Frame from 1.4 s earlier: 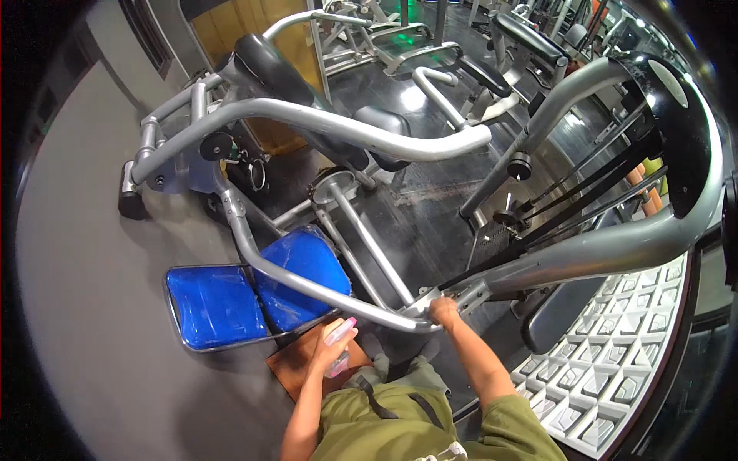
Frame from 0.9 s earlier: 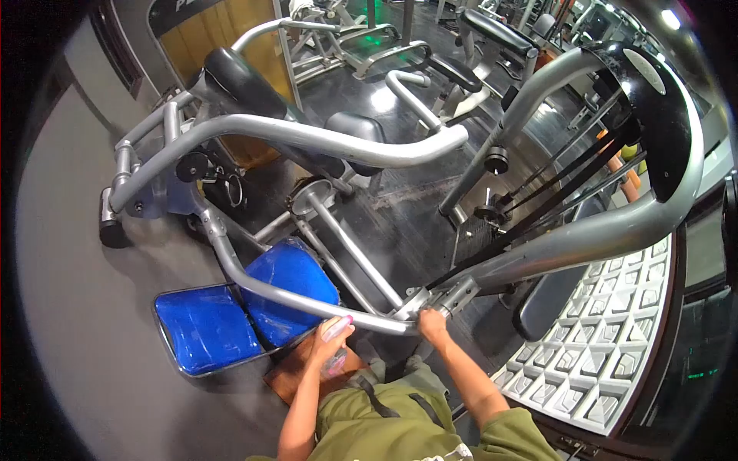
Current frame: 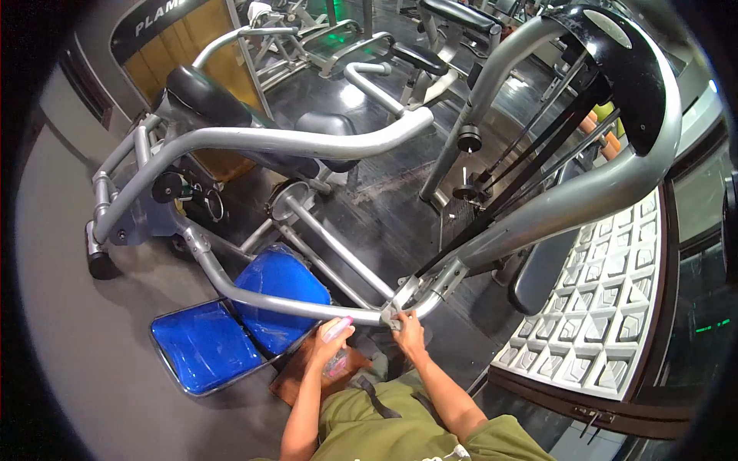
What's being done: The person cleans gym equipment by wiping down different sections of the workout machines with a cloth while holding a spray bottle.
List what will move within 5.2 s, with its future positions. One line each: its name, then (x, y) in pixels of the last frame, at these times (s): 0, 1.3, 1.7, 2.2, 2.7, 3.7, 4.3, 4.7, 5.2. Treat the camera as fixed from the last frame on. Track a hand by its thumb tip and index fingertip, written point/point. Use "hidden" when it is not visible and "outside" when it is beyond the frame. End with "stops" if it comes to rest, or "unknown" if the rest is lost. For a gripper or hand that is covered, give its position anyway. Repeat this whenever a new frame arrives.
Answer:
clear spray bottle with pink nozzle: (337, 345) (347, 348) (346, 351) (326, 367) (317, 390) (347, 384) (349, 381) (353, 404) (349, 430)
grey cleaning cloth: (392, 317) (386, 338) (379, 336) (363, 316) (368, 322) (365, 315) (345, 315) (339, 324) (357, 337)
left hand: (352, 330)/(349, 331) (363, 333)/(359, 337) (362, 335)/(358, 339) (337, 347)/(335, 353) (317, 371)/(306, 365) (341, 363)/(343, 371) (345, 360)/(345, 366) (345, 386)/(347, 391) (337, 415)/(341, 419)
right hand: (395, 330)/(395, 318) (405, 324)/(406, 323) (386, 328)/(383, 324) (369, 319)/(363, 310) (364, 310)/(359, 302) (350, 306)/(351, 299) (354, 326)/(347, 322) (346, 334)/(349, 330) (340, 331)/(339, 328)

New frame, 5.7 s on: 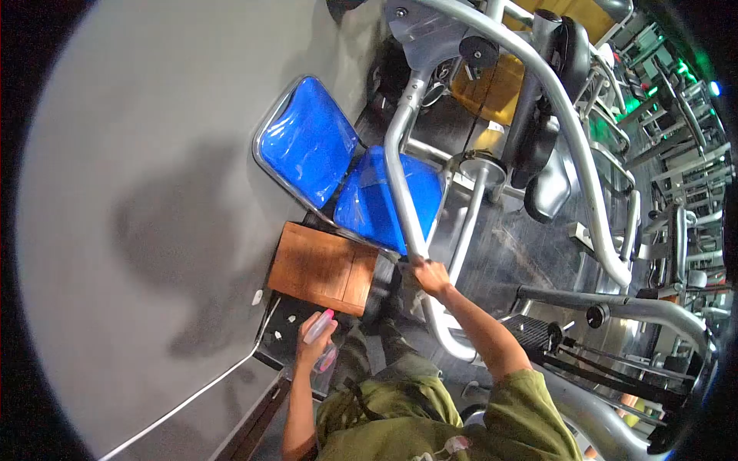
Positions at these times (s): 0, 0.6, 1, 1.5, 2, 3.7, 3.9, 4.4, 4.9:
clear spray bottle with pink nozzle: (322, 340) (356, 327) (397, 286) (405, 271) (408, 265) (321, 288) (311, 285) (321, 275) (341, 250)
grey cleaning cloth: (409, 288) (425, 289) (442, 276) (476, 258) (434, 278) (427, 263) (430, 252) (409, 222) (411, 213)
left hand: (335, 325)/(331, 328) (375, 311)/(368, 314) (415, 277)/(405, 285) (419, 265)/(411, 268) (420, 262)/(418, 253) (340, 277)/(340, 275) (330, 274)/(332, 272) (341, 264)/(342, 264) (362, 239)/(362, 240)
right hand: (419, 275)/(411, 271) (435, 288)/(440, 276) (470, 256)/(460, 252) (477, 246)/(472, 242) (434, 270)/(435, 271) (411, 269)/(415, 262) (396, 249)/(400, 242) (404, 242)/(398, 234) (417, 233)/(414, 218)

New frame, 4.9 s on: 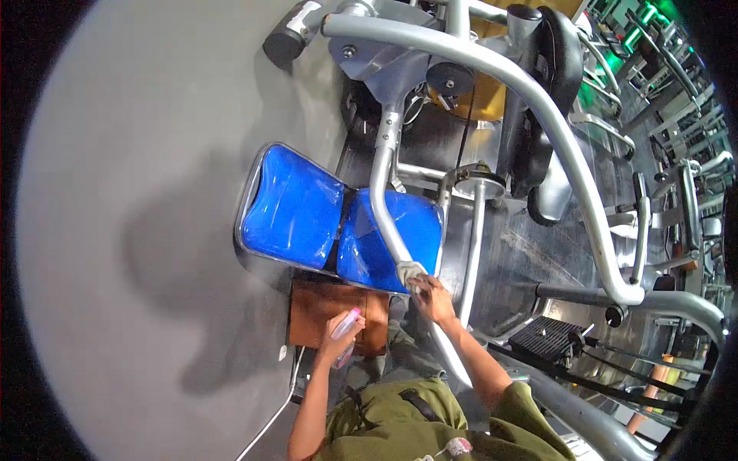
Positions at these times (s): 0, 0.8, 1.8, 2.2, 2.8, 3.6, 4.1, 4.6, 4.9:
clear spray bottle with pink nozzle: (345, 337) (369, 317) (357, 312) (345, 321) (330, 339) (327, 338) (328, 330) (331, 321) (340, 311)
grey cleaning cloth: (409, 274) (414, 260) (414, 255) (405, 249) (417, 267) (410, 250) (391, 263) (398, 250) (405, 246)
left hand: (362, 323)/(363, 321) (386, 305)/(385, 303) (375, 300)/(374, 297) (362, 306)/(363, 304) (342, 323)/(342, 319) (338, 322)/(338, 321) (339, 314)/(340, 312) (345, 305)/(346, 303) (357, 296)/(357, 295)
right hand: (419, 293)/(412, 279) (415, 261)/(415, 260) (411, 277)/(408, 258) (405, 280)/(395, 261) (397, 282)/(397, 272) (392, 263)/(393, 258) (404, 275)/(390, 270) (403, 270)/(396, 251) (407, 255)/(409, 244)

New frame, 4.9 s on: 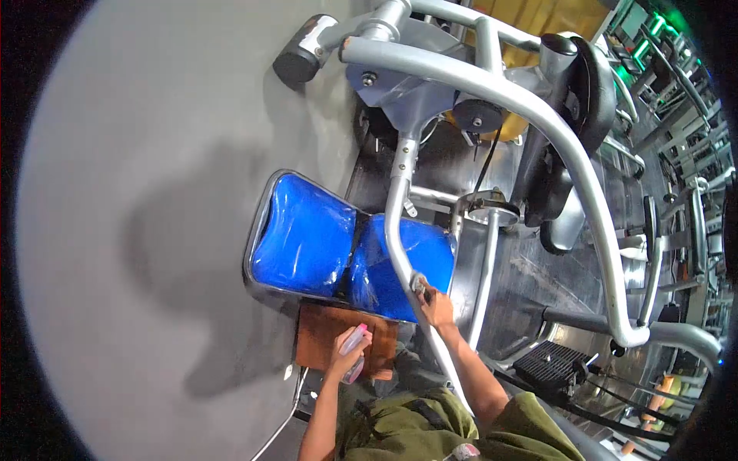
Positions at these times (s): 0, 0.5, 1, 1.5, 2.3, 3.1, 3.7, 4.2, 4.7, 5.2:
clear spray bottle with pink nozzle: (353, 352) (369, 335) (366, 324) (356, 322) (330, 336) (338, 301) (325, 313) (318, 308) (323, 285) (345, 250)
grey cleaning cloth: (419, 285) (422, 285) (420, 279) (422, 282) (406, 269) (399, 253) (404, 256) (406, 246) (386, 232) (392, 232)
left hand: (370, 338)/(370, 336) (385, 322)/(385, 320) (384, 309)/(383, 310) (374, 308)/(372, 309) (350, 325)/(347, 325) (354, 286)/(352, 288) (338, 296)/(338, 298) (329, 291)/(330, 292) (337, 265)/(337, 265) (363, 238)/(362, 238)
right hand: (420, 294)/(423, 282) (420, 282)/(424, 284) (416, 273)/(422, 276) (418, 282)/(423, 280) (403, 282)/(397, 265) (393, 268)/(391, 266) (386, 263)/(390, 261) (380, 247)/(383, 246) (393, 250)/(384, 244) (395, 246)/(395, 233)

